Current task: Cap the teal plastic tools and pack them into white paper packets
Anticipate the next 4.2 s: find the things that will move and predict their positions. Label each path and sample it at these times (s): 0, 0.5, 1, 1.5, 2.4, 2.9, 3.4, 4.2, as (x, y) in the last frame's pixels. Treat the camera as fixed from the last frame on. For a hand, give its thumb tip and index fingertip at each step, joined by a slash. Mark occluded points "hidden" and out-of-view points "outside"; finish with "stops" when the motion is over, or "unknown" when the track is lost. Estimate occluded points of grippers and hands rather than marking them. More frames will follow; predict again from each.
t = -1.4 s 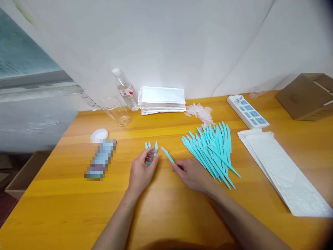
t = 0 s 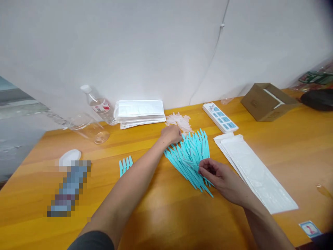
teal plastic tool: (196, 165) (178, 178) (154, 194) (138, 181) (131, 179) stops
teal plastic tool: hidden hidden hidden hidden (203, 167) (190, 163) (161, 180) (140, 179)
small translucent cap: hidden (162, 156) (147, 191) (137, 162) hidden hidden (133, 160) (133, 160)
small translucent cap: hidden hidden hidden hidden hidden (171, 131) (141, 183) (135, 165)
left hand: (181, 138)/(181, 137) (160, 155)/(160, 155) (141, 192)/(144, 188) (140, 167)/(139, 166) (180, 131)/(182, 131) (169, 134)/(170, 134) (138, 184)/(140, 182) (115, 174)/(115, 174)
right hand: (200, 167)/(199, 171) (182, 177)/(182, 181) (164, 189)/(165, 193) (147, 191)/(147, 193) (204, 170)/(202, 172) (194, 164)/(193, 169) (167, 179)/(168, 184) (140, 170)/(145, 182)

